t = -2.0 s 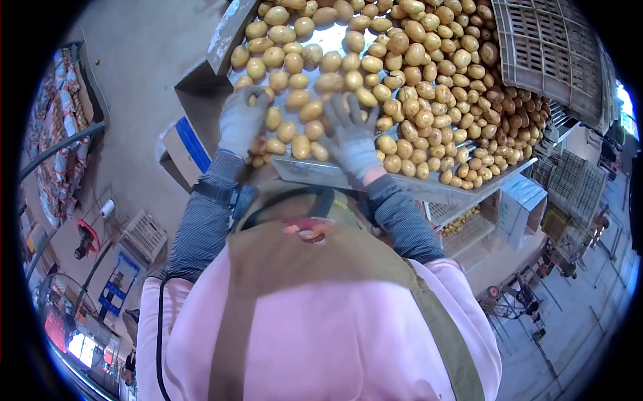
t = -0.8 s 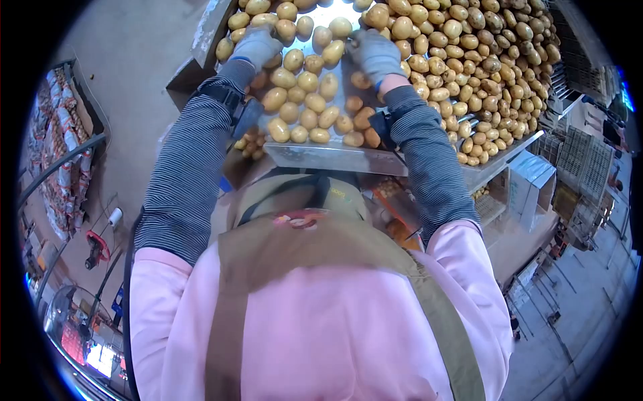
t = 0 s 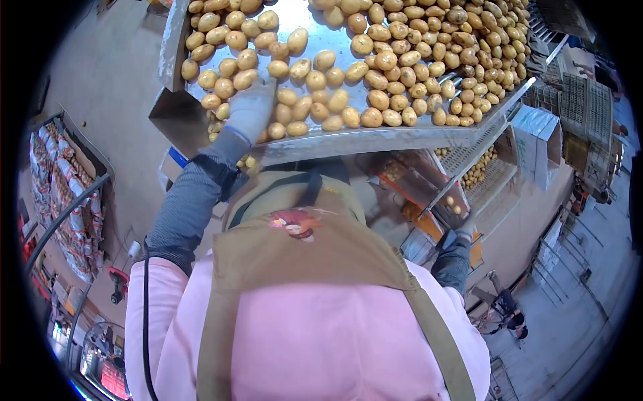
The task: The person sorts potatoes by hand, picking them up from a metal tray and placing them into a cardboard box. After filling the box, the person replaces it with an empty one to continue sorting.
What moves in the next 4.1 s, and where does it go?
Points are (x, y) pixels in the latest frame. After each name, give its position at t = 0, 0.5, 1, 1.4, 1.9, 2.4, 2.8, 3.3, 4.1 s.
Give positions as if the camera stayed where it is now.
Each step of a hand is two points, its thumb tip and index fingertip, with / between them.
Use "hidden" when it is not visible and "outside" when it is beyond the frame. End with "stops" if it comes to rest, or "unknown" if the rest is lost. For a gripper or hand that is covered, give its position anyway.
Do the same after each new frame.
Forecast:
small round yellow potato: hidden hidden (425, 108) (428, 86) (502, 147) hidden hidden hidden hidden
left hand: (271, 99)/(272, 84) (271, 97)/(270, 101) (296, 87)/(298, 101) (311, 104)/(310, 112) (316, 109)/(317, 106) (325, 106)/(319, 117) (353, 99)/(352, 102) (398, 71)/(424, 65) (449, 35)/(458, 21)
right hand: (469, 199)/(463, 196) (307, 114)/(309, 103) (499, 177)/(501, 173) (426, 92)/(433, 81) (511, 149)/(511, 142) (445, 87)/(455, 83) (477, 105)/(485, 101) (482, 62)/(492, 51) (464, 60)/(477, 51)

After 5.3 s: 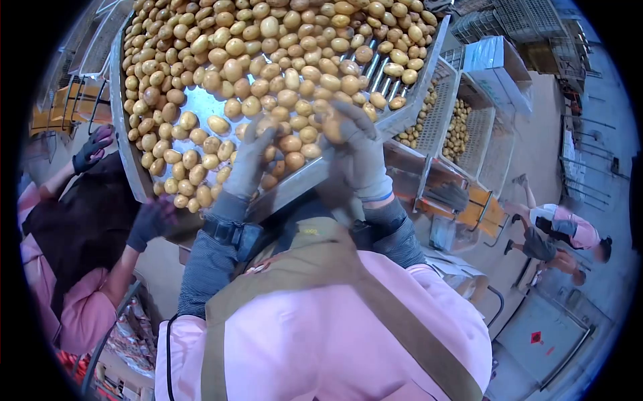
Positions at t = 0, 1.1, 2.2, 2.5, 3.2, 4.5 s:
round golden potato: (266, 126) (390, 167) hidden hidden hidden hidden
oval yellow potato: hidden hidden hidden hidden (343, 67) (451, 187)
left hand: (274, 128)/(270, 115) (392, 153)/(396, 164) (298, 133)/(289, 118) (262, 168)/(259, 164) (282, 62)/(282, 59) (390, 120)/(385, 109)
right hand: (344, 120)/(334, 103) (498, 216)/(496, 212) (353, 110)/(352, 96) (330, 98)/(330, 87) (343, 54)/(338, 46) (449, 184)/(444, 182)

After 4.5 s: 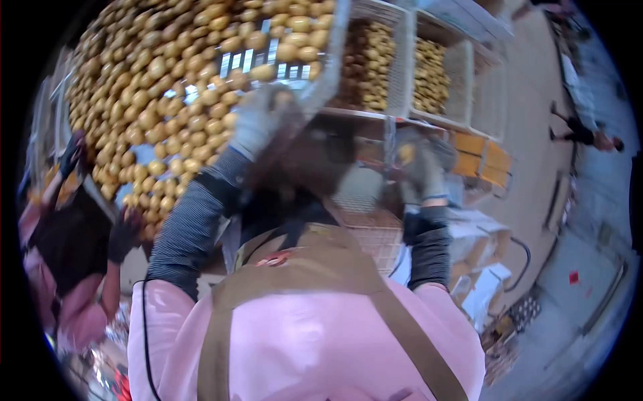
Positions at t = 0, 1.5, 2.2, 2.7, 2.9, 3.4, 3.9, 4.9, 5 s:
small pale yellow potato: hidden hidden hidden (195, 159) (227, 166) (255, 181) (414, 151) hidden hidden
left hand: (290, 105)/(284, 93) (165, 147)/(154, 136) (155, 129)/(151, 122) (179, 142)/(173, 132) (186, 160)/(187, 146) (226, 169)/(221, 155) (211, 128)/(199, 126) (210, 202)/(200, 195) (205, 221)/(194, 217)
right hand: (402, 152)/(397, 150) (227, 91)/(221, 84) (185, 154)/(183, 148) (180, 148)/(181, 139) (212, 165)/(209, 158) (250, 182)/(239, 161) (418, 135)/(417, 134) (227, 160)/(220, 154) (224, 171)/(210, 164)

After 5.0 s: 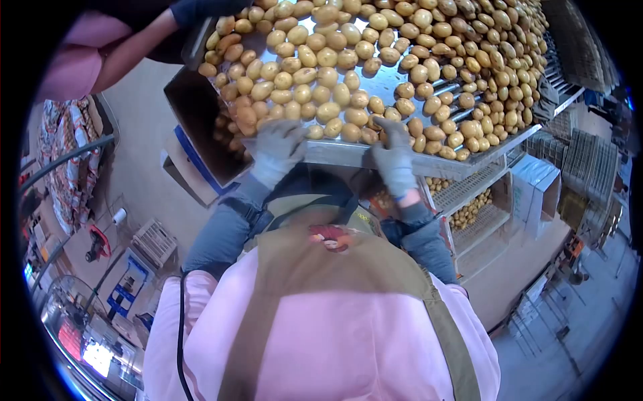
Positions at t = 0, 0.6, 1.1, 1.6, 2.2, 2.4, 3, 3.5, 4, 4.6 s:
large yellow potato: hidden hidden hidden hidden hidden (283, 77) (308, 84) (276, 106) (225, 135) hidden
left hand: (305, 142)/(306, 129) (271, 129)/(272, 117) (236, 119)/(230, 113) (222, 76)/(213, 79) (294, 102)/(292, 83) (283, 127)/(284, 113) (314, 95)/(303, 76) (281, 107)/(289, 92) (216, 123)/(223, 120) (256, 89)/(259, 82)
right hand: (377, 139)/(375, 121) (303, 41)/(306, 24) (310, 75)/(310, 60) (294, 130)/(284, 112) (371, 118)/(364, 112) (404, 158)/(398, 152) (450, 198)/(459, 193) (321, 84)/(318, 62) (300, 129)/(289, 105) (260, 47)/(247, 24)

